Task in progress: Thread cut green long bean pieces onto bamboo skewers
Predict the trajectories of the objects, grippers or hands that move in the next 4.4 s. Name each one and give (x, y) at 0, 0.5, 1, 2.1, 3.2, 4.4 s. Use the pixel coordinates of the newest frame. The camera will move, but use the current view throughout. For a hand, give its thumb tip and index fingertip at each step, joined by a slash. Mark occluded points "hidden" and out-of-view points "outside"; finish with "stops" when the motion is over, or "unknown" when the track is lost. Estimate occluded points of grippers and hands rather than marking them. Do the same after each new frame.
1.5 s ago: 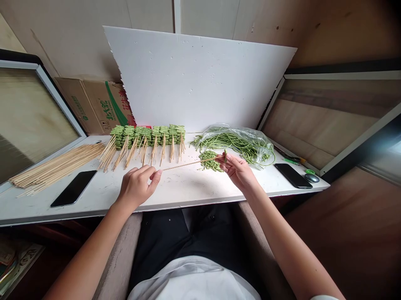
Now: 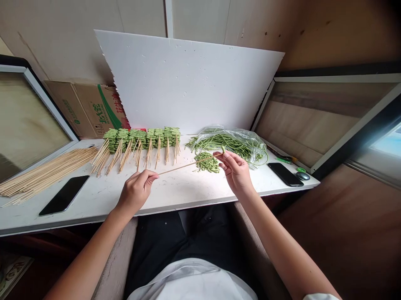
bamboo skewer: (184, 167) (185, 169) (183, 168) (191, 170) (191, 172) (190, 173)
cut green bean piece: (223, 151) (222, 153) (221, 155) (212, 162) (206, 164) (199, 165)
left hand: (155, 176)/(155, 179) (155, 182)/(159, 184) (146, 177)/(156, 178) (158, 187)/(166, 188) (176, 186)/(172, 188) (174, 189)/(170, 200)
right hand: (223, 153)/(222, 152) (222, 157)/(221, 154) (221, 158)/(222, 157) (212, 165)/(212, 164) (207, 163)/(206, 166) (201, 170)/(199, 166)

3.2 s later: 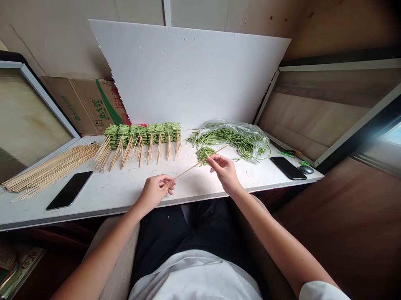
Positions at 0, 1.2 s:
left hand: (177, 181)/(174, 183) (176, 183)/(173, 195)
right hand: (209, 157)/(208, 160) (203, 165)/(200, 160)

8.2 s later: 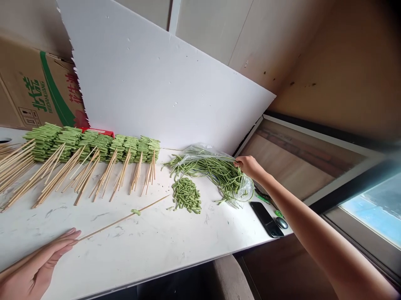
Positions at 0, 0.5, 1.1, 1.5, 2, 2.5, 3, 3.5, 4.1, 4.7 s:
bamboo skewer: hidden hidden (95, 248) outside stops
cut green bean piece: hidden hidden (132, 223) (98, 240) stops
whole green long bean: (241, 171) (236, 140) (237, 94) (227, 94) (175, 157) (132, 196) (127, 194) (105, 239) (120, 217) (112, 230)
right hand: (237, 164)/(236, 167) (240, 144)/(236, 146) (236, 104)/(236, 107) (223, 110)/(228, 119) (195, 164)/(182, 165) (177, 201)/(158, 193) (176, 195)/(167, 188) (180, 207)/(168, 201) (187, 206)/(181, 190) (203, 215)/(198, 211)

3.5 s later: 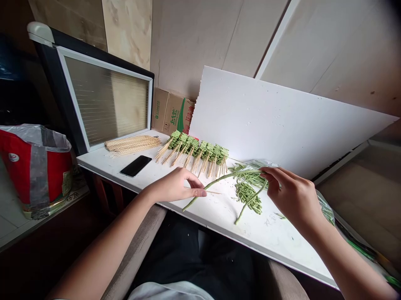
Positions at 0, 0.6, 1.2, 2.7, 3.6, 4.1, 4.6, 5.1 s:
whole green long bean: (237, 173) (231, 174) (213, 187) (196, 191) (195, 186) stops
left hand: (207, 194)/(204, 190) (195, 174)/(192, 174) (172, 166)/(171, 169) (217, 199)/(222, 204) (243, 223)/(241, 222) (243, 223)/(243, 226) (240, 222)/(237, 232) (246, 228)/(248, 239)
right hand: (270, 174)/(261, 172) (265, 186)/(260, 177) (272, 204)/(267, 202) (257, 221)/(253, 218) (248, 216)/(245, 216) (246, 219)/(244, 222) (247, 221)/(242, 224) (273, 221)/(270, 226)

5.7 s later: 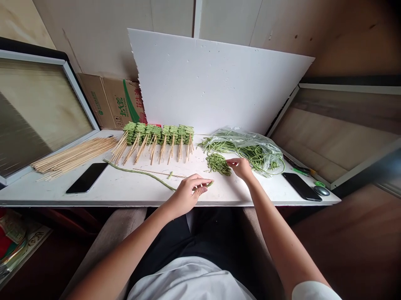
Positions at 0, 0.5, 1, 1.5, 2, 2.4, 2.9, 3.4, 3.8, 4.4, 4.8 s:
short green bean segment: hidden hidden hidden (208, 175) (213, 182) hidden hidden hidden hidden hidden (213, 187)
short green bean segment: hidden hidden hidden hidden hidden hidden hidden hidden hidden (204, 182) (213, 182)
left hand: (208, 187)/(214, 182) (211, 192)/(206, 180) (206, 189)/(206, 189) (200, 189)/(204, 194) (202, 185)/(204, 179) (204, 186)/(200, 184) (201, 188)/(200, 185) (203, 187)/(203, 186) (200, 184)/(201, 190) (194, 184)/(198, 188) (193, 182)/(201, 182)
right hand: (228, 162)/(227, 161) (211, 191)/(208, 187) (207, 186)/(207, 187) (211, 186)/(212, 186) (209, 182)/(211, 181) (208, 185)/(205, 170) (208, 183)/(204, 175) (201, 185)/(203, 184) (200, 184)/(201, 183) (201, 184)/(203, 182) (210, 176)/(211, 180)

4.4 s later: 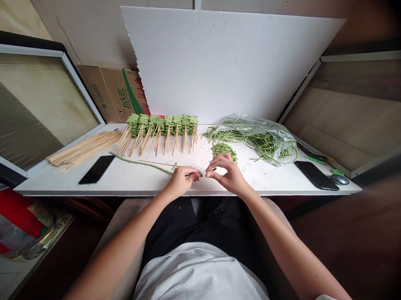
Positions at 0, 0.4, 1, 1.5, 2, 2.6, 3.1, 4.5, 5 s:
short green bean segment: (209, 172) (219, 172) hidden hidden (219, 175) stops
left hand: (199, 174)/(202, 178) (198, 172)/(206, 172) (202, 176)/(203, 170) (205, 176)/(206, 176) (199, 173)/(202, 178) (201, 174)/(206, 169) (203, 177)/(204, 167) (201, 174)/(202, 175) (204, 177)/(203, 172)
right hand: (206, 173)/(208, 172) (215, 166)/(217, 170) (208, 171)/(208, 173) (204, 175)/(206, 175) (216, 167)/(216, 168) (218, 163)/(217, 170) (207, 171)/(207, 173) (216, 166)/(218, 168) (217, 161)/(214, 168)

